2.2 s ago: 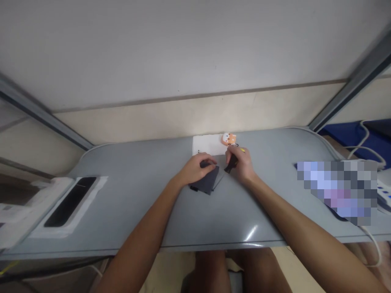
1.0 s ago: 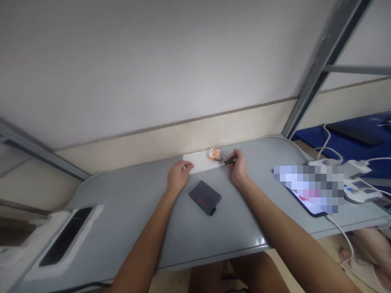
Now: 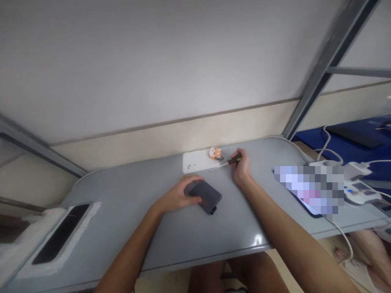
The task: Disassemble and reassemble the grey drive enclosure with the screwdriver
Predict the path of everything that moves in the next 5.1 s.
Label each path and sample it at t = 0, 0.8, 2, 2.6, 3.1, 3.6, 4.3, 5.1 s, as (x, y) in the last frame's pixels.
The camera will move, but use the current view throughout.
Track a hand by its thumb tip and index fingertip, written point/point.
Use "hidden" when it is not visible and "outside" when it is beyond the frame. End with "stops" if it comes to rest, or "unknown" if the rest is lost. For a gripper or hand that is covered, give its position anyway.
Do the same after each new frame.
black and yellow screwdriver: (233, 160) (230, 169) (225, 168) (223, 168) (213, 165) (206, 162) (211, 159) (211, 160)
grey enclosure cover with red lettering: (206, 195) (206, 186) (217, 179) stops
right hand: (238, 150)/(235, 156) (228, 154)/(230, 167) (225, 157)/(223, 168) (226, 155)/(223, 167) (214, 152)/(211, 153) (210, 143)/(208, 151) (219, 137)/(213, 149) (217, 139)/(215, 151)

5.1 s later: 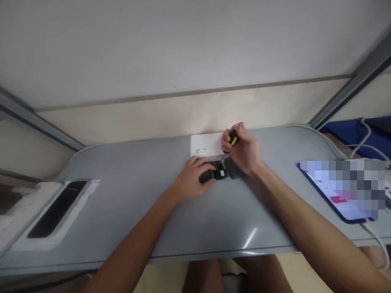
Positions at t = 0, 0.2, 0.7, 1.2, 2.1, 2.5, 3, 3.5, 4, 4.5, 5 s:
right hand: (243, 117)/(234, 134) (244, 115)/(230, 133) (240, 118)/(230, 129) (233, 124)/(227, 127) (241, 118)/(237, 131) (246, 113)/(234, 130) (242, 118)/(225, 129) stops

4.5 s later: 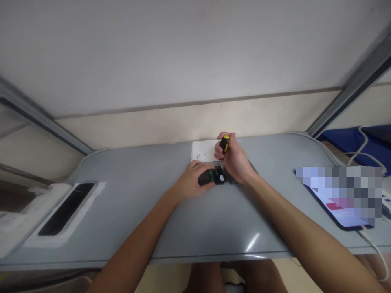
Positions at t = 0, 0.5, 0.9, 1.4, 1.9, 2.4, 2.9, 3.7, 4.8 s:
left hand: (214, 184)/(217, 171) (213, 184)/(216, 172) (213, 184)/(216, 172) (213, 185)/(216, 172) (214, 184)/(217, 173) (214, 185)/(217, 172) (214, 184)/(217, 172) (211, 174)/(209, 179) (198, 163)/(202, 164)
right hand: (237, 127)/(222, 139) (238, 127)/(223, 138) (238, 127)/(223, 138) (238, 127)/(223, 139) (238, 127)/(223, 139) (239, 127)/(223, 139) (237, 128)/(221, 140) (240, 128)/(231, 140) (226, 136)/(222, 146)

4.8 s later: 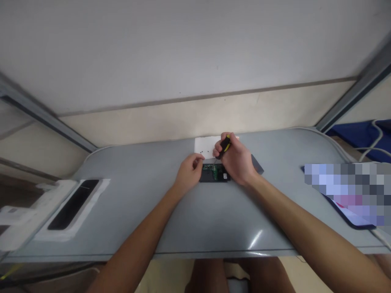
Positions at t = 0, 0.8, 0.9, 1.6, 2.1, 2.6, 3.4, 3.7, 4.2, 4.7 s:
black and yellow screwdriver: (222, 150) (226, 148) (227, 147) (223, 150) (231, 145) (234, 143) (252, 136) (260, 131) (246, 142) (243, 144)
left hand: (201, 160)/(204, 160) (202, 166)/(208, 167) (202, 166)/(209, 166) (202, 166)/(210, 168) (209, 168)/(213, 168) (212, 169)/(213, 170) (220, 147)/(220, 149) (221, 164)/(222, 153) (218, 176)/(218, 161) (219, 181)/(218, 161)
right hand: (230, 131)/(226, 141) (231, 129)/(228, 141) (233, 128)/(230, 141) (225, 136)/(224, 147) (237, 126)/(234, 138) (245, 123)/(240, 133) (269, 117)/(262, 126) (273, 114)/(266, 124) (234, 141)/(232, 144) (231, 144)/(230, 148)

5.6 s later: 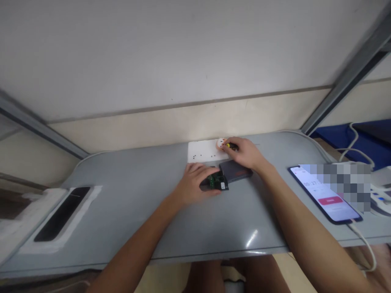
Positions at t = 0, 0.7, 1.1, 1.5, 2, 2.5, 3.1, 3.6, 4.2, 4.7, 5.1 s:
green circuit board: (216, 181) (222, 194) stops
left hand: (221, 193)/(220, 173) (223, 195)/(225, 181) (192, 169)/(199, 166) stops

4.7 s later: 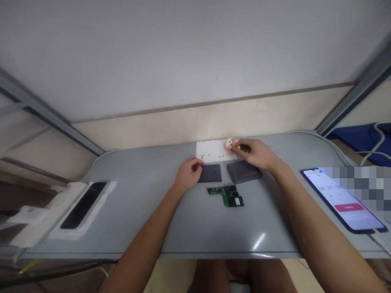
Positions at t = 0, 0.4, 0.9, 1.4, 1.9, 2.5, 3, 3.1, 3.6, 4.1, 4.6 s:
right hand: (232, 147)/(231, 150) (234, 147)/(233, 151) (233, 147)/(232, 150) (233, 146)/(233, 150) (233, 147)/(233, 151) (232, 167)/(231, 153) stops

